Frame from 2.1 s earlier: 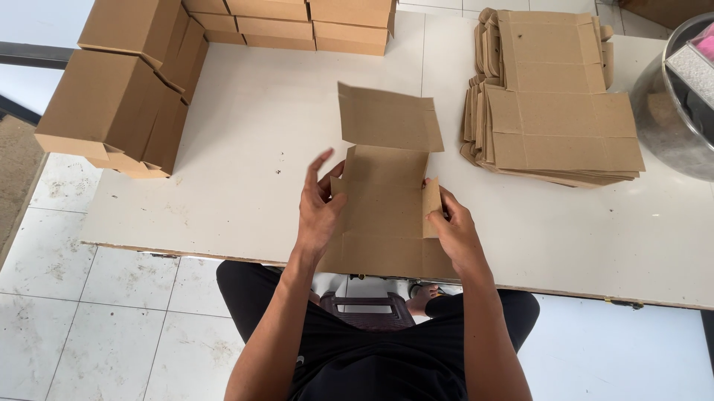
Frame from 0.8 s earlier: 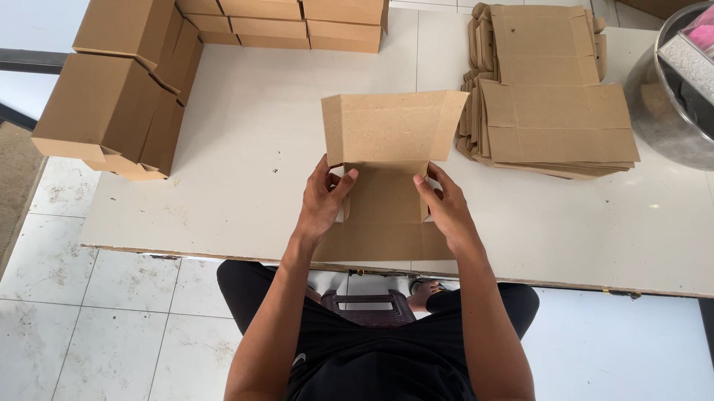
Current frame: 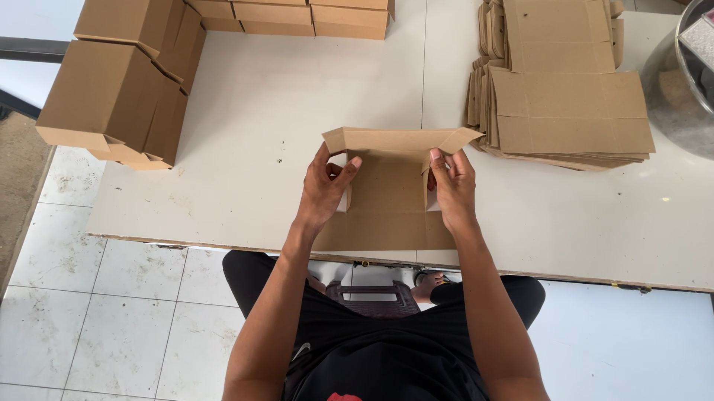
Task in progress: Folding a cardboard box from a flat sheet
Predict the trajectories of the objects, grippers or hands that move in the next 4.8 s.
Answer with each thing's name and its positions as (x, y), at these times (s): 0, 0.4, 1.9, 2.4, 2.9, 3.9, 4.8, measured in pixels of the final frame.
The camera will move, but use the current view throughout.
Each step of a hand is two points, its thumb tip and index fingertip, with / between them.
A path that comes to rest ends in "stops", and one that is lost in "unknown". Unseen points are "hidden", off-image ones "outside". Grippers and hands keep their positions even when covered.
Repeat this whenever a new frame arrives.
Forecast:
brown cardboard box with hinged lid: (388, 187) (390, 189) (398, 175) (397, 163) (400, 147) (396, 147) (388, 171)
left hand: (358, 161)/(347, 145) (330, 225)/(313, 199) (333, 171)/(337, 151) (351, 129)/(328, 125) (367, 129)/(365, 141) (343, 136)/(353, 131) (323, 151)/(336, 134)
right hand: (437, 157)/(437, 145) (443, 157)/(440, 149) (441, 158)/(437, 147) (442, 158)/(440, 140) (486, 173)/(483, 159) (425, 192)/(430, 177) (424, 210)/(438, 167)

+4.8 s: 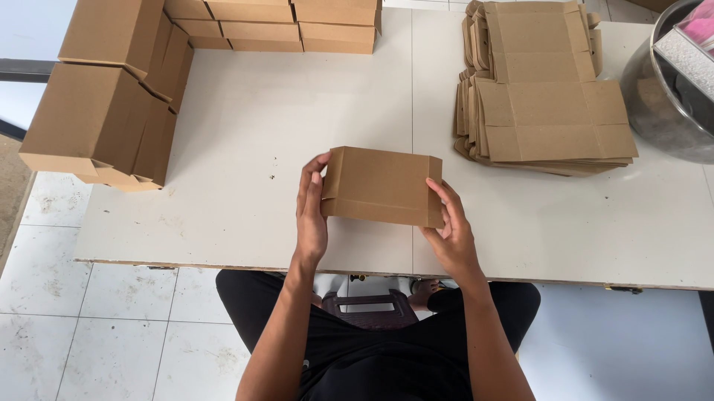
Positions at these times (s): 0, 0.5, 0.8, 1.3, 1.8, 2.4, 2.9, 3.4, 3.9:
brown cardboard box with hinged lid: (382, 187) (390, 186) (382, 181) (386, 173) (387, 171) (386, 170) (385, 169) (386, 171) (389, 184)
left hand: (316, 170)/(329, 152) (358, 205)/(336, 167) (355, 199)/(330, 174) (384, 205)/(357, 160) (400, 219)/(368, 165) (403, 225)/(369, 165) (398, 224)/(370, 168) (372, 197)/(358, 167) (359, 215)/(354, 183)
right hand: (418, 224)/(430, 181) (423, 209)/(426, 184) (413, 206)/(420, 174) (411, 226)/(415, 179) (410, 220)/(413, 182) (411, 227)/(412, 187) (405, 216)/(411, 181) (399, 220)/(406, 180) (415, 226)/(413, 183)

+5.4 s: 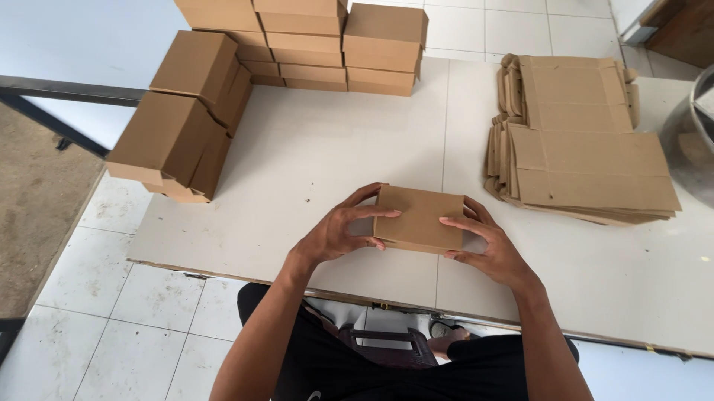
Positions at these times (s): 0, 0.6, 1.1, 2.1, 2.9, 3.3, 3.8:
brown cardboard box with hinged lid: (418, 218) (418, 215) (419, 216) (423, 208) outside outside (388, 1)
left hand: (384, 252)/(397, 212) (391, 244)/(403, 212) (389, 250)/(403, 210) (393, 250)/(383, 192) (368, 243)/(366, 230) (365, 242)/(365, 231) (362, 243)/(363, 232)
right hand: (445, 259)/(442, 219) (446, 255)/(445, 219) (447, 259)/(445, 219) (453, 249)/(453, 210) (427, 14)/outside (417, 14)/outside (415, 26)/outside

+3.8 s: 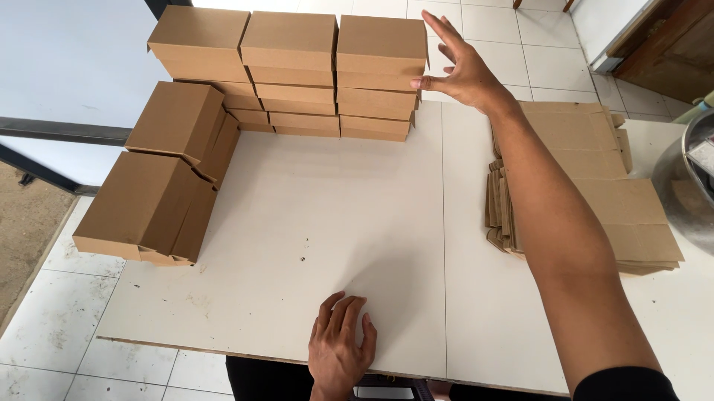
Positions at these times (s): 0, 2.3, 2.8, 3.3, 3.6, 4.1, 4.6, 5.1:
flat die-cut cardboard sheet: (602, 186) (602, 186) (602, 186) (602, 186) (602, 186) (580, 204) (576, 204) (577, 198)
right hand: (411, 88)/(427, 13) outside outside outside (600, 273)/(591, 246) (620, 267)/(600, 259) (566, 280)/(563, 248) (589, 286)/(575, 253)

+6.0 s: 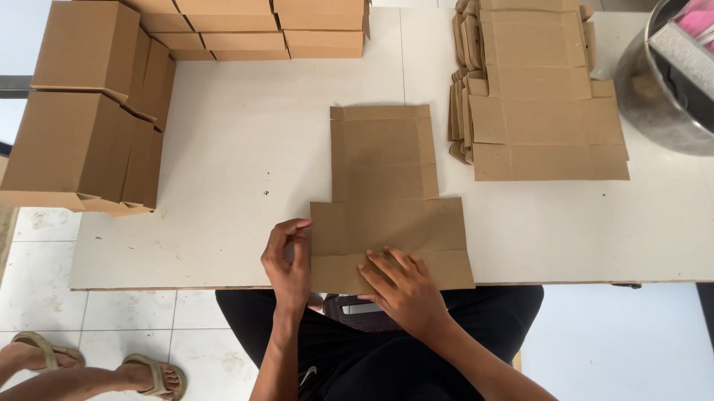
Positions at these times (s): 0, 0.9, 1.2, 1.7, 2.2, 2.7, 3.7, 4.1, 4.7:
left hand: (296, 237)/(309, 222) (353, 144)/(338, 114) (351, 148)/(358, 117) (369, 145)/(358, 115) (370, 144)/(358, 114) (370, 144)/(358, 114) (369, 141)/(356, 111) (371, 140)/(358, 110) (364, 141)/(367, 128)
right hand: (360, 291)/(359, 268) (420, 136)/(446, 105) (417, 131)/(420, 111) (378, 140)/(400, 110) (379, 205)/(396, 169) (408, 200)/(431, 165) (450, 237)/(475, 206) (386, 241)/(406, 207) (395, 301)/(416, 262)

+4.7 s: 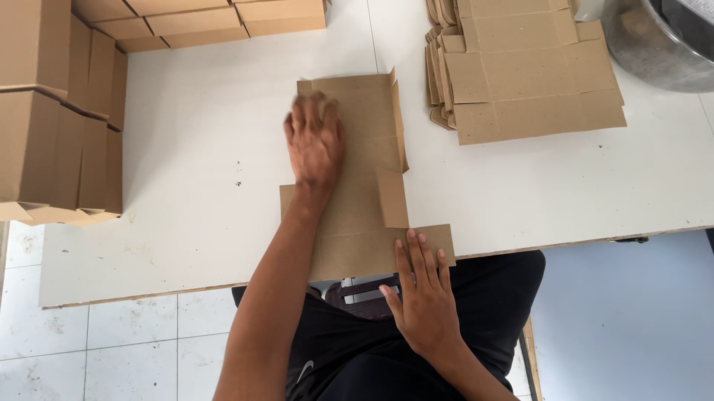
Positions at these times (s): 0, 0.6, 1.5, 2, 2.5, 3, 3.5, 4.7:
flat die-cut cardboard sheet: (357, 180) (352, 169) (350, 168) (346, 165) (345, 164) (345, 162) (343, 163) (302, 166)
left hand: (331, 118)/(333, 104) (384, 155)/(372, 120) (412, 185)/(399, 136) (394, 166)/(395, 132) (394, 166)/(392, 132) (391, 165)/(381, 129) (380, 160)/(371, 127) (363, 169)/(370, 149)
right hand: (380, 285)/(398, 242) (429, 243)/(455, 220) (419, 238)/(451, 213) (362, 255)/(376, 218) (376, 280)/(387, 239) (382, 291)/(388, 255) (376, 286)/(365, 263) (442, 199)/(438, 179)

